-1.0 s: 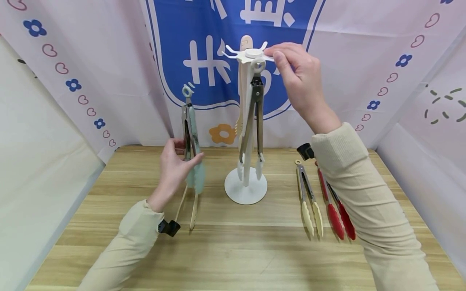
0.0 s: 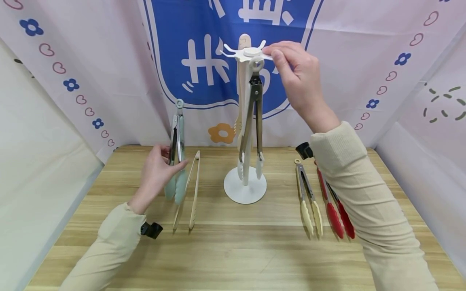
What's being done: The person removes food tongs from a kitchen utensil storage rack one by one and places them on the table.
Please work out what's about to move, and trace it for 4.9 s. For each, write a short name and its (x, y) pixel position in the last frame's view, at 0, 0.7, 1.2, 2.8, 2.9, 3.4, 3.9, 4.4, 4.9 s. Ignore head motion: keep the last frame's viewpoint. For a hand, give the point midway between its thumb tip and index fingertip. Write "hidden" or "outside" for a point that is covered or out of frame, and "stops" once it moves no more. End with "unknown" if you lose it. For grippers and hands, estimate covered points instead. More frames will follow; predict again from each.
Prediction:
mint green tipped tongs: (177, 154) (170, 165) (169, 171) (172, 181) (172, 181) (173, 182) stops
left hand: (173, 156) (165, 167) (163, 172) (166, 182) (167, 182) (168, 184) (169, 187) (170, 179) (188, 158)

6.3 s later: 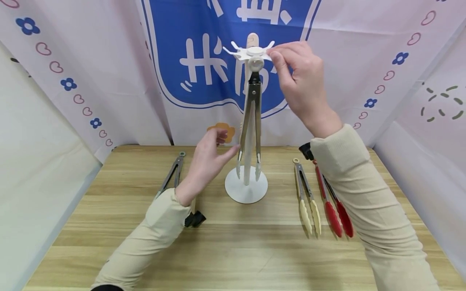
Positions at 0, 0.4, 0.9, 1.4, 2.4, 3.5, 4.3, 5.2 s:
white tipped steel tongs: (251, 120) (251, 120) (248, 124) (246, 125) (244, 124) (240, 121) (229, 118) (194, 120)
left hand: (227, 140) (234, 135) (240, 133) (241, 132) (239, 132) (237, 128) (225, 128) (192, 129)
right hand: (264, 54) (264, 57) (263, 59) (261, 62) stops

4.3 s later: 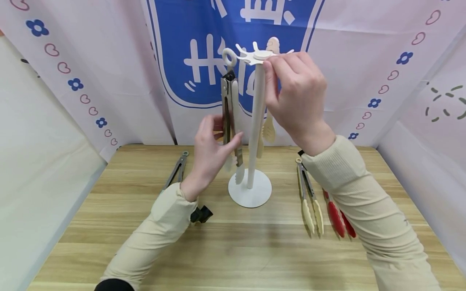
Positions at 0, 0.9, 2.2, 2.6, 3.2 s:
white tipped steel tongs: (232, 117) (198, 120) (151, 126) (141, 127) (129, 130)
left hand: (228, 127) (196, 129) (152, 133) (142, 134) (128, 135)

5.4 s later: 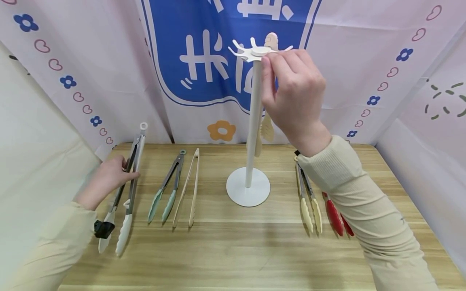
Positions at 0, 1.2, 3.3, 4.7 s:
white tipped steel tongs: (126, 190) (136, 193) (142, 198) (157, 164)
left hand: (128, 172) (141, 176) (147, 179) (196, 150)
right hand: (259, 58) (260, 58) (259, 59) (270, 57)

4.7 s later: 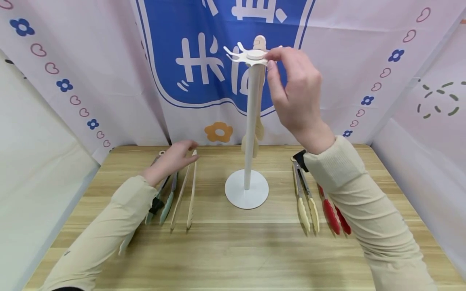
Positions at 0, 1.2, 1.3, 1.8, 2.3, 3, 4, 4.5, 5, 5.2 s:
beige plastic tongs: (260, 97) (260, 97) (260, 97) (260, 97) (260, 97) (260, 97) (239, 98) stops
left hand: (193, 151) (206, 138) (208, 136) (214, 125) (221, 118) (229, 110) (235, 105) stops
right hand: (263, 59) (268, 58) (268, 58) (272, 58) (274, 58) (273, 59) (271, 56) (262, 63) stops

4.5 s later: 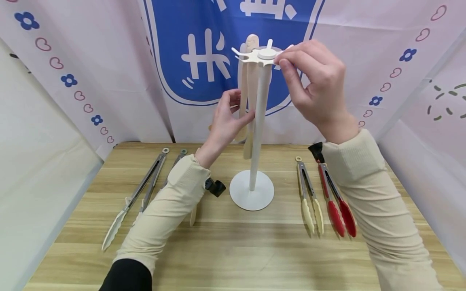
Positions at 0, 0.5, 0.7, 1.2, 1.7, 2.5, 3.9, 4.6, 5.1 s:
beige plastic tongs: (248, 97) (248, 97) (247, 97) (245, 93) (241, 88) (232, 86) (193, 105) (169, 109) (151, 110)
left hand: (243, 102) (244, 102) (244, 101) (241, 97) (237, 92) (227, 91) (190, 107) (166, 110) (150, 113)

